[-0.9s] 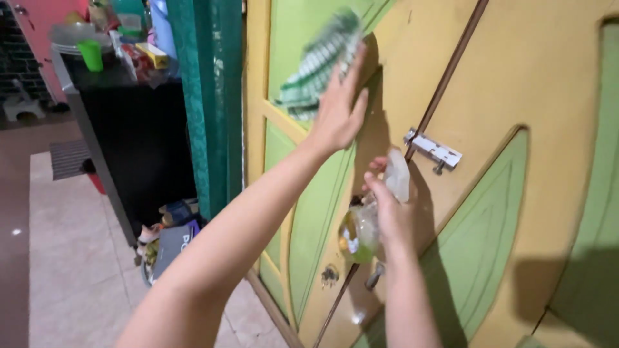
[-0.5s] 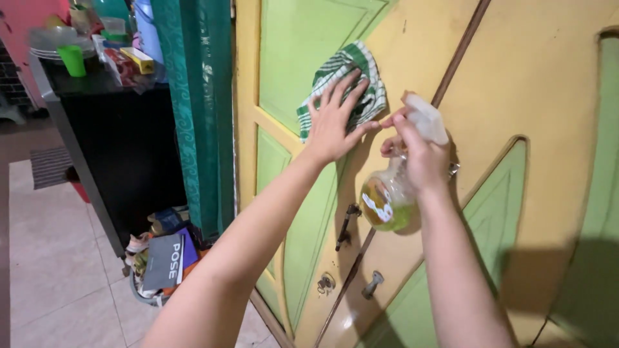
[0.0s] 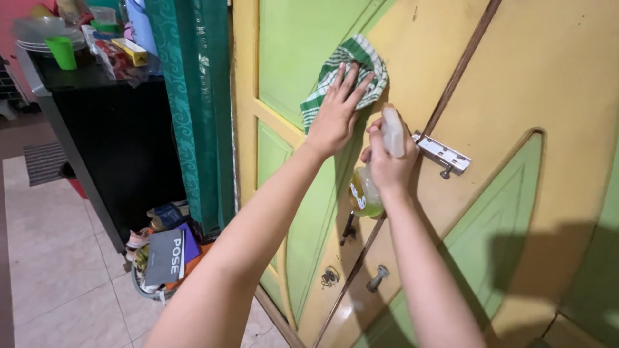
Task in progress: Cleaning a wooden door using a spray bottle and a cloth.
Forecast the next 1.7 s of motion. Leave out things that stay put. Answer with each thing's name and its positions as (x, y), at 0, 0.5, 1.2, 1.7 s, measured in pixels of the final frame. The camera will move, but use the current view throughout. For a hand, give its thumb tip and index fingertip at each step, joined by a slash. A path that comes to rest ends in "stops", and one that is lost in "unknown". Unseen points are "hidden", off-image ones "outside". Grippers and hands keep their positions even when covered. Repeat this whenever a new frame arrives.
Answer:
green and white striped cloth: (346, 79) (337, 81) (371, 75) (357, 89)
left hand: (356, 111)/(372, 75) (346, 110)/(352, 77) (382, 115)/(402, 81) (370, 130)/(385, 99)
right hand: (374, 128)/(376, 115) (379, 129)/(382, 116) (380, 131)/(384, 121) (382, 136)/(389, 120)

